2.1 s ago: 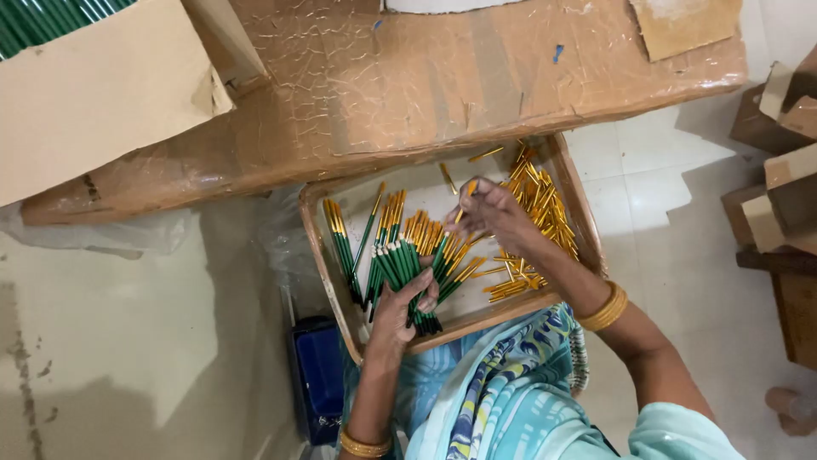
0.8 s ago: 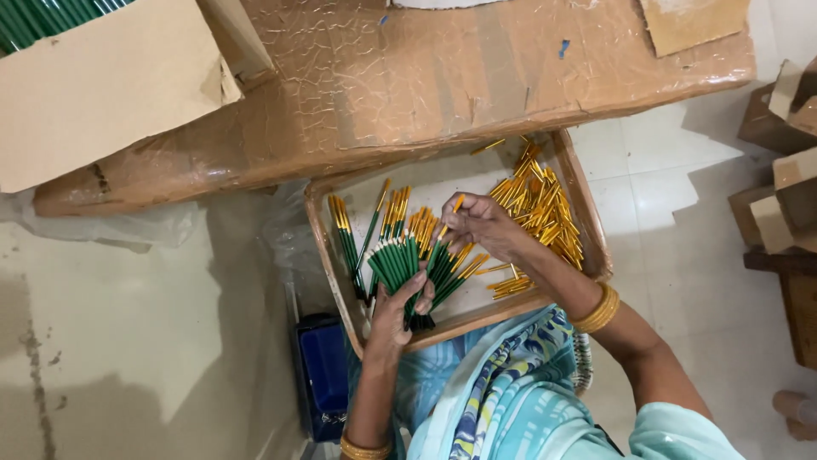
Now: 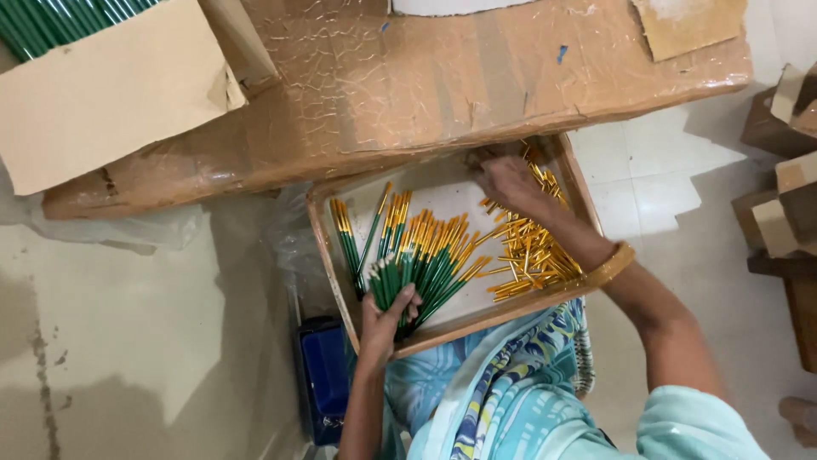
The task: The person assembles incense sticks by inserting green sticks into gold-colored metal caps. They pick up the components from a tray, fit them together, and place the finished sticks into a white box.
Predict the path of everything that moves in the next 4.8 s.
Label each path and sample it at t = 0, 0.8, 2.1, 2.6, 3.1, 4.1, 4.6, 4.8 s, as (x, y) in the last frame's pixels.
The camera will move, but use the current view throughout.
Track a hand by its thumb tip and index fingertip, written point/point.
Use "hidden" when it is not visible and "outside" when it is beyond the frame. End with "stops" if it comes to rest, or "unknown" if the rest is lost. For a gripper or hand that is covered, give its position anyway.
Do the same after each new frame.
bundle of green sticks: (389, 284) (413, 283) (408, 276) (427, 285) (405, 272) (437, 291) (395, 290) (402, 276)
gold metal cap: hidden hidden hidden hidden hidden (485, 197) (470, 198) (477, 214)
left hand: (410, 288)/(413, 293) (429, 282)/(411, 278) (409, 276)/(404, 258) (434, 293)/(422, 281) (430, 280)/(432, 259) (443, 295)/(433, 276) (414, 294)/(414, 283) (431, 284)/(432, 270)
right hand: (480, 179)/(489, 179) (451, 225)/(453, 234) (472, 237)/(466, 218) (496, 223)/(484, 206) (475, 214)/(475, 213) (475, 246)/(471, 251) (474, 212)/(474, 202) (473, 216)/(471, 217)

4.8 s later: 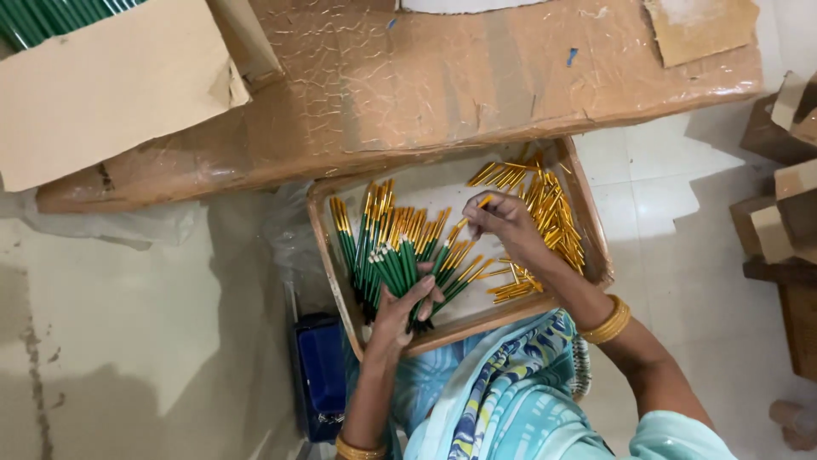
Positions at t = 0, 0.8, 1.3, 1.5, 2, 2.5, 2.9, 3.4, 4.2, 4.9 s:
bundle of green sticks: (400, 272) (412, 289) (392, 281) (405, 273) (431, 286) (405, 284) (407, 269) (436, 287) (413, 269) (399, 287)
gold metal cap: hidden hidden (469, 167) (471, 202) (470, 233) hidden hidden hidden hidden hidden
gold metal cap: hidden hidden hidden hidden (481, 176) (477, 196) (474, 214) (468, 230) hidden hidden
left hand: (428, 281)/(429, 266) (420, 291)/(412, 278) (415, 286)/(412, 266) (430, 277)/(434, 263) (442, 289)/(440, 275) (419, 290)/(420, 278) (433, 277)/(437, 264) (433, 292)/(434, 269) (436, 278)/(441, 264) (411, 288)/(407, 298)
right hand: (471, 213)/(469, 214) (495, 189)/(479, 174) (473, 182)/(481, 183) (469, 206)/(464, 208) (465, 237)/(465, 242) (480, 189)/(472, 176) (473, 210)/(469, 216) (464, 230)/(464, 237) (472, 221)/(468, 226) (495, 187)/(487, 177)

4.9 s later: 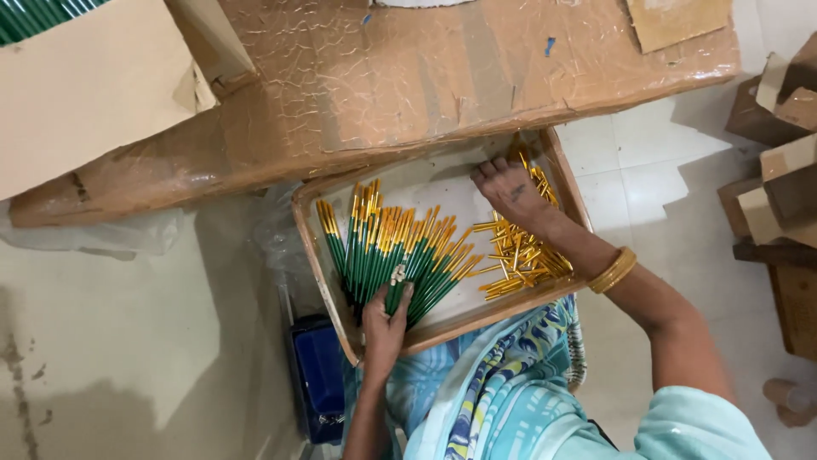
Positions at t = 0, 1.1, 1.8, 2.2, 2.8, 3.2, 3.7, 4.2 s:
bundle of green sticks: (396, 289) (427, 281) (397, 277) (410, 274) (424, 285) (396, 285) (409, 270) (404, 285)
gold metal cap: hidden hidden (478, 188) (471, 224) (466, 238) hidden hidden hidden
left hand: (408, 290)/(404, 299) (442, 282)/(439, 270) (419, 282)/(419, 267) (433, 283)/(436, 271) (442, 286)/(441, 279) (410, 296)/(413, 287) (431, 281)/(437, 269) (412, 286)/(412, 275)
right hand: (490, 186)/(481, 176) (463, 233)/(463, 237) (464, 199)/(468, 196) (466, 227)/(463, 231) (461, 249)/(457, 253) (488, 202)/(486, 190) (466, 224)/(463, 229) (485, 186)/(480, 169)

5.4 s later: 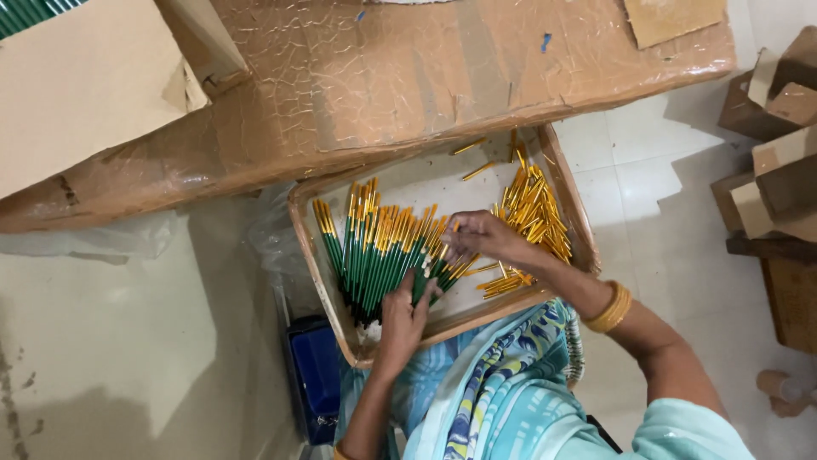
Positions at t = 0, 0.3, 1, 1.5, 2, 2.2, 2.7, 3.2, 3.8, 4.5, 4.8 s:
bundle of green sticks: (423, 280) (390, 285) (408, 269) (386, 290) (402, 275) (405, 275) (385, 284) (392, 276) (412, 274) (417, 274) (392, 276)
gold metal cap: hidden hidden hidden hidden hidden hidden hidden (462, 183) (458, 224) hidden hidden
left hand: (433, 284)/(427, 277) (404, 293)/(407, 288) (430, 276)/(433, 265) (401, 294)/(403, 289) (418, 283)/(425, 268) (422, 283)/(429, 271) (396, 276)/(400, 270) (411, 283)/(414, 263) (432, 278)/(433, 263) (418, 290)/(419, 267) (402, 278)/(411, 270)
right hand: (447, 236)/(448, 245) (469, 170)/(472, 172) (455, 234)/(453, 239) (470, 220)/(453, 205) (453, 222)/(449, 226) (460, 224)/(458, 230) (478, 181)/(499, 184) (461, 200)/(466, 199) (452, 233)/(450, 237) (521, 171)/(517, 159) (498, 179)/(499, 172)

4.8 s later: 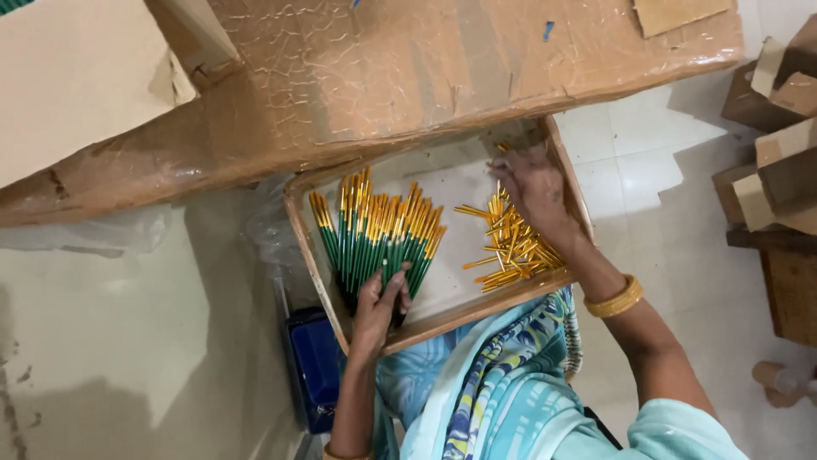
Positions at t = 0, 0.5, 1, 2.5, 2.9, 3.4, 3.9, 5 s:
bundle of green sticks: (389, 272) (405, 269) (381, 275) (385, 288) (409, 281) (416, 277) (398, 289) hidden
left hand: (400, 275)/(409, 266) (423, 278)/(429, 264) (391, 268)/(394, 256) (396, 287)/(400, 276) (423, 277)/(440, 264) (434, 281)/(435, 274) (400, 301)/(397, 289) (431, 376)/(424, 359)
right hand: (499, 174)/(500, 167) (463, 212)/(461, 219) (476, 221)/(469, 208) (475, 194)/(471, 186) (463, 213)/(461, 218) (453, 234)/(455, 237) (504, 171)/(500, 161) (471, 229)/(478, 205)

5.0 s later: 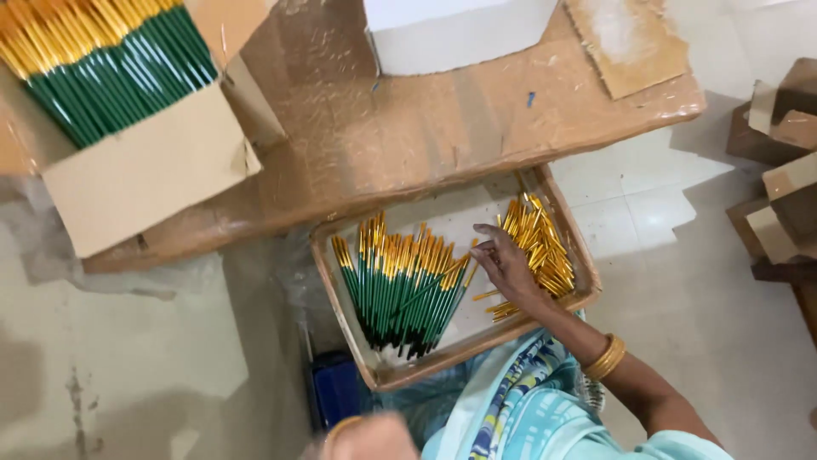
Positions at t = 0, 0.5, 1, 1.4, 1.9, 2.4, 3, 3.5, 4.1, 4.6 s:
thick bundle of green sticks: hidden hidden hidden hidden outside outside outside outside (504, 78) (521, 80)
right hand: (473, 253)/(478, 230) (474, 267)/(475, 251) (470, 277)/(470, 264) (478, 283)/(478, 274) (501, 121)/(501, 110) outside outside outside (486, 124)/(498, 95) (495, 125)/(503, 103)

